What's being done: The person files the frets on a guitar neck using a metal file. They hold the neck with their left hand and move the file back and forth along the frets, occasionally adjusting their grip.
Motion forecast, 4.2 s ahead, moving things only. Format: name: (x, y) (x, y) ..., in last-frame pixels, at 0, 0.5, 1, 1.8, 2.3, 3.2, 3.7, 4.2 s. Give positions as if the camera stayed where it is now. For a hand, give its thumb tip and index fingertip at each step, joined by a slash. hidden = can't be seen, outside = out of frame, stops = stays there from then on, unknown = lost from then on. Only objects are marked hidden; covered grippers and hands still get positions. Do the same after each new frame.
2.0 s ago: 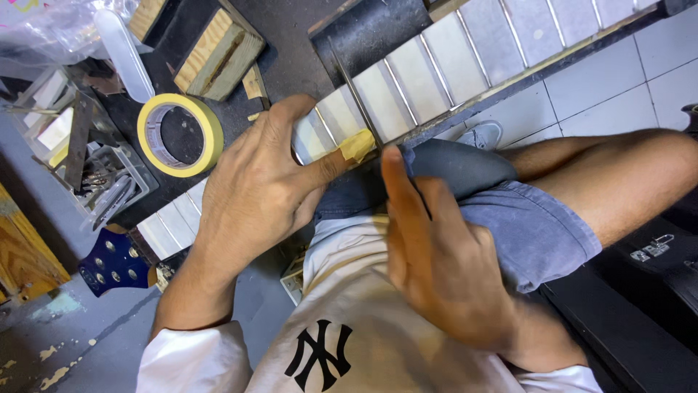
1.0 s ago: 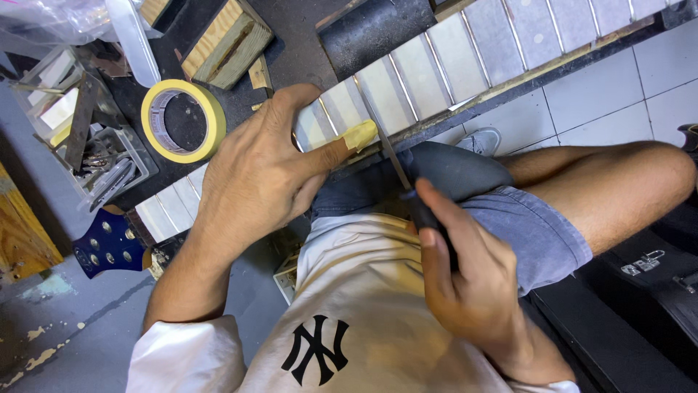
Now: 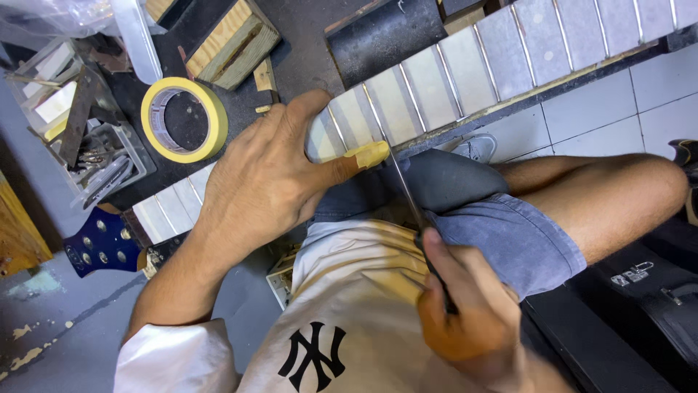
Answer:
metal file with black and blue handle: (418, 218) (407, 195) (403, 192) (399, 177) (399, 170) (407, 164) (386, 138) (391, 147)
left hand: (336, 162)/(355, 159) (332, 159)/(367, 150) (326, 158)/(356, 147) (328, 163)/(344, 146) (327, 160)/(356, 152) (326, 166)/(358, 158) (330, 163)/(353, 151) (330, 167)/(358, 151)
right hand: (436, 267)/(427, 229) (430, 252)/(426, 203) (428, 255)/(419, 205) (419, 239)/(415, 182) (425, 232)/(423, 179) (425, 230)/(440, 170) (412, 212)/(412, 156) (419, 216)/(419, 162)

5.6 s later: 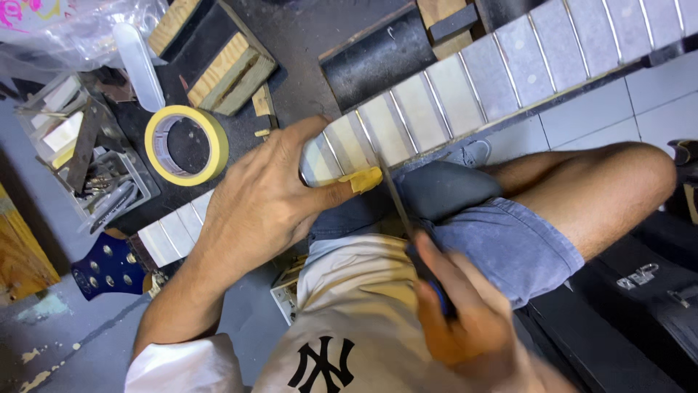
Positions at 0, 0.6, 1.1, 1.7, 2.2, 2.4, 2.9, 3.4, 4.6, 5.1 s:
metal file with black and blue handle: (406, 224) (416, 242) (415, 236) (415, 235) (420, 223) (410, 228) (391, 184) (389, 181) (400, 205) (432, 179)
left hand: (334, 184)/(351, 177) (325, 187)/(348, 181) (331, 179)/(352, 171) (328, 180)/(357, 176) (332, 179)/(358, 169) (321, 178)/(357, 172) (332, 180)/(344, 155) (335, 182)/(347, 173) (332, 183)/(354, 177) (331, 187)/(345, 187)
right hand: (425, 279)/(424, 233) (436, 300)/(435, 249) (433, 282)/(432, 235) (436, 292)/(434, 245) (443, 282)/(439, 231) (433, 279)/(428, 230) (419, 248)/(413, 192) (410, 249)/(405, 194) (424, 264)/(419, 226) (438, 245)/(453, 193)

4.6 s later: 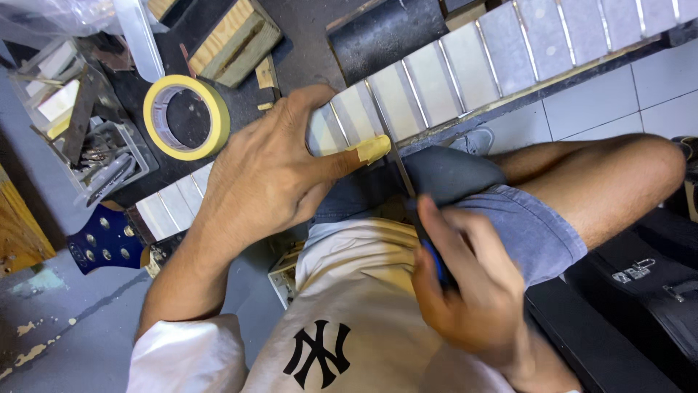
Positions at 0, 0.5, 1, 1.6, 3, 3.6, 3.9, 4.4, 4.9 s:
metal file with black and blue handle: (407, 186) (441, 159) (411, 206) (383, 133) (405, 193) (390, 153) (407, 198) (406, 194) (415, 209)
left hand: (338, 162)/(360, 155) (337, 165)/(351, 166) (338, 166)/(356, 157) (332, 155)/(368, 137) (338, 160)/(344, 139) (337, 163)/(357, 126) (341, 163)/(343, 132) (335, 165)/(339, 149) (337, 163)/(352, 148)
right hand: (429, 246)/(425, 207) (444, 226)/(462, 173) (421, 264)/(420, 223) (393, 212)/(395, 147) (420, 253)/(424, 198) (403, 239)/(402, 174) (412, 257)/(419, 203) (417, 268)/(416, 218) (426, 267)/(428, 217)

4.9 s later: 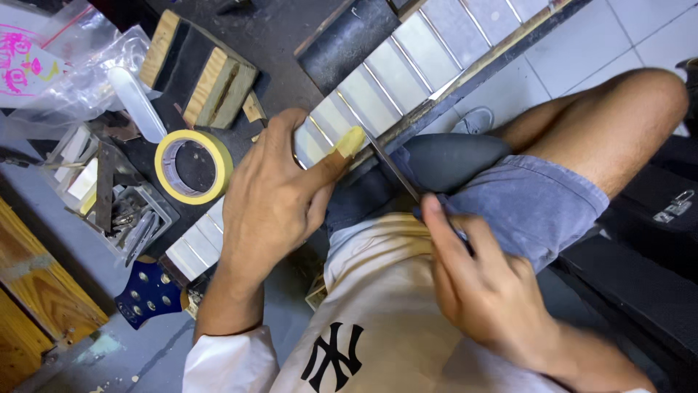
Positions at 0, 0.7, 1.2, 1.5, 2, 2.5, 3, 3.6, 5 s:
metal file with black and blue handle: (412, 193) (417, 198) (373, 152) (396, 182) (375, 165) (381, 149) (422, 200) (374, 135) (447, 25)
left hand: (329, 169)/(338, 152) (324, 167)/(342, 150) (323, 168)/(339, 150) (333, 168)/(342, 155) (338, 167)/(338, 155) (339, 169)/(343, 151) (327, 163)/(349, 152) (336, 167)/(346, 150) (336, 171)/(327, 140)
right hand: (438, 245)/(425, 197) (446, 249)/(425, 212) (417, 227)/(387, 177) (429, 240)/(406, 199) (415, 223)/(394, 175) (420, 217)/(409, 163) (453, 241)/(436, 205) (413, 191)/(397, 142) (443, 106)/(458, 9)

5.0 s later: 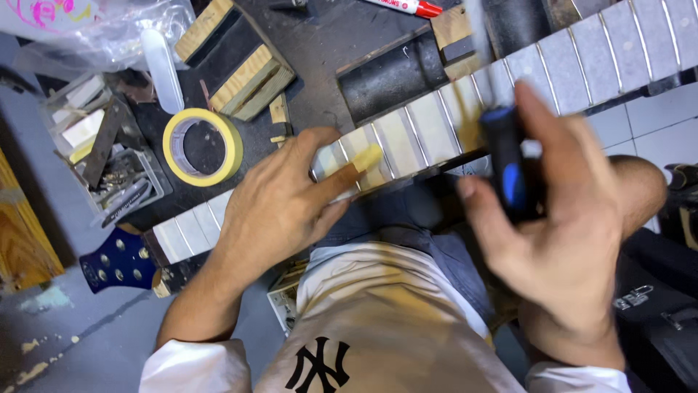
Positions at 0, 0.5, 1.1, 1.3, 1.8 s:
metal file with black and blue handle: (494, 107) (461, 22) (455, 20) (458, 20) (462, 23)
left hand: (345, 197)/(346, 167) (349, 196)/(336, 153) (246, 216)/(245, 213) (239, 232)/(234, 233) (222, 228)/(190, 202)
right hand: (469, 176)/(508, 96) (443, 46)/(469, 36) (444, 34)/(474, 24) (442, 33)/(462, 27) (445, 30)/(454, 36)

